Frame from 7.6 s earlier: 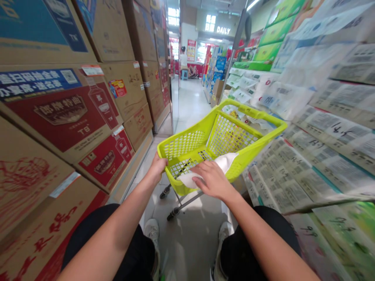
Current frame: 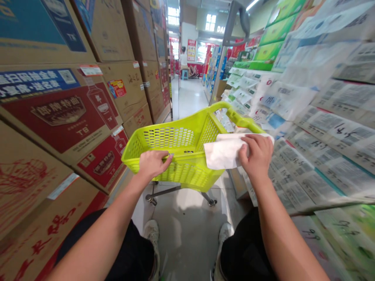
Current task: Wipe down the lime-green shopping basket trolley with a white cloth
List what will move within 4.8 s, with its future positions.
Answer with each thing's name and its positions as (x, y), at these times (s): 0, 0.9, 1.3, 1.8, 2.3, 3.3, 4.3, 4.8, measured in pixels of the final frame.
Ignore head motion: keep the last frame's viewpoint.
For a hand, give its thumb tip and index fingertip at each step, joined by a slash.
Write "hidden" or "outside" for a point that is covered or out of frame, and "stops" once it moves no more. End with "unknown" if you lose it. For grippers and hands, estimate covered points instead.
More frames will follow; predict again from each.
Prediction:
lime-green shopping basket trolley: (190, 150) (190, 150) (188, 149) (194, 149) (193, 150) (198, 150) stops
white cloth: (234, 151) (240, 148) (233, 151) (247, 146) (247, 141) (258, 147) (247, 148) (253, 150)
left hand: (172, 156)/(165, 161) (170, 154)/(164, 160) (167, 156)/(161, 163) (175, 157)/(168, 165) (177, 159)/(171, 166) (185, 162)/(181, 168) (184, 161)/(181, 168) (187, 164)/(183, 171)
right hand: (241, 147)/(239, 141) (240, 153)/(248, 139) (234, 156)/(245, 138) (264, 139)/(274, 130) (251, 148)/(274, 139) (267, 144)/(284, 138) (239, 154)/(259, 147) (269, 149)/(261, 140)

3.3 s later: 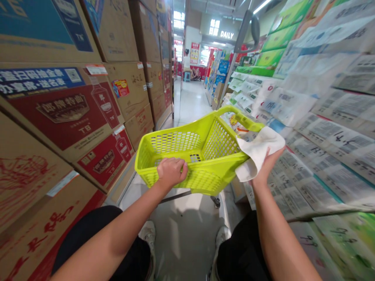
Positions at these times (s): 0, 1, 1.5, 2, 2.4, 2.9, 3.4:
lime-green shopping basket trolley: (198, 152) (197, 152) (199, 154) (194, 152) (197, 150) (193, 150) (192, 148)
white cloth: (258, 151) (247, 152) (252, 154) (247, 155) (241, 157) (236, 157) (232, 157)
left hand: (185, 164)/(181, 169) (184, 162)/(181, 169) (187, 166)/(183, 172) (180, 161)/(176, 168) (183, 160)/(180, 167) (179, 160)/(175, 168) (178, 156)/(171, 163)
right hand: (267, 148)/(283, 143) (239, 158)/(258, 152) (269, 153)/(261, 145) (258, 154)/(250, 149) (249, 159)/(243, 153) unknown

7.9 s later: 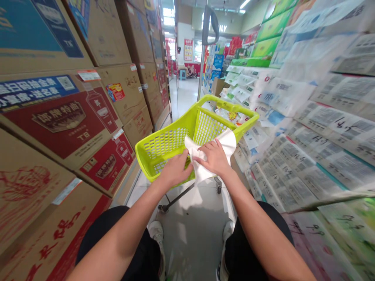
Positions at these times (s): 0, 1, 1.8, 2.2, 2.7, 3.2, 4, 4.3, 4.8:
lime-green shopping basket trolley: (195, 143) (203, 146) (207, 147) (210, 145) (211, 147) (210, 142) (214, 144) stops
white cloth: (211, 155) (222, 156) (212, 165) (213, 166) (228, 159) (209, 160) (226, 162) (228, 162) (209, 170)
left hand: (191, 163)/(190, 155) (183, 178)/(180, 178) (181, 183)/(185, 180) (181, 185)/(181, 182) (178, 180)/(175, 178) (176, 174)/(170, 171) (183, 177)/(179, 178) (184, 178)/(178, 179) (181, 178)/(177, 178)
right hand: (197, 156)/(200, 149) (212, 151)/(211, 155) (205, 161)/(210, 163) (198, 169)/(199, 169) (216, 157)/(215, 159) (209, 164)/(203, 158) (207, 160)/(209, 163) (215, 156)/(216, 161) (197, 167)/(200, 167)

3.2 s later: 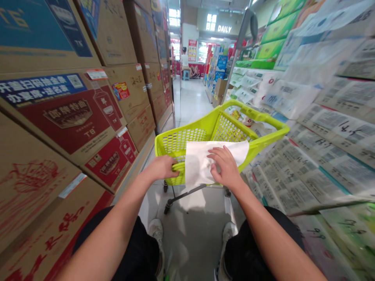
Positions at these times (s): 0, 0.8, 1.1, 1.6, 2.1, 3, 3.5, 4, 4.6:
white cloth: (212, 160) (228, 163) (230, 163) (212, 170) (214, 169) (220, 167) (216, 169) (216, 168) (210, 170)
left hand: (179, 173)/(173, 170) (186, 176)/(181, 177) stops
right hand: (212, 165)/(206, 158) (209, 160)/(212, 164) (217, 156)/(219, 161) (200, 167)/(202, 167) (204, 165)/(207, 166) (211, 162)/(212, 162) (207, 165)/(209, 163) (208, 165)/(210, 161) (202, 168)/(203, 163)

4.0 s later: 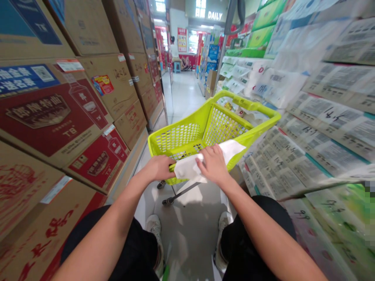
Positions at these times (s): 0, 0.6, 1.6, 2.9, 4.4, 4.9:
lime-green shopping basket trolley: (206, 137) (207, 138) (208, 138) (185, 141) hidden (177, 137)
white cloth: (207, 162) (201, 163) (208, 163) (211, 148) (208, 151) (204, 155)
left hand: (176, 173)/(172, 171) (177, 174)/(173, 171) (181, 174)/(176, 172) (171, 152)/(171, 145) unknown
right hand: (199, 159)/(201, 155) (193, 162)/(195, 157) (205, 154)/(204, 153) (213, 154)/(207, 150) (212, 153)/(208, 151) (195, 172)/(197, 167)

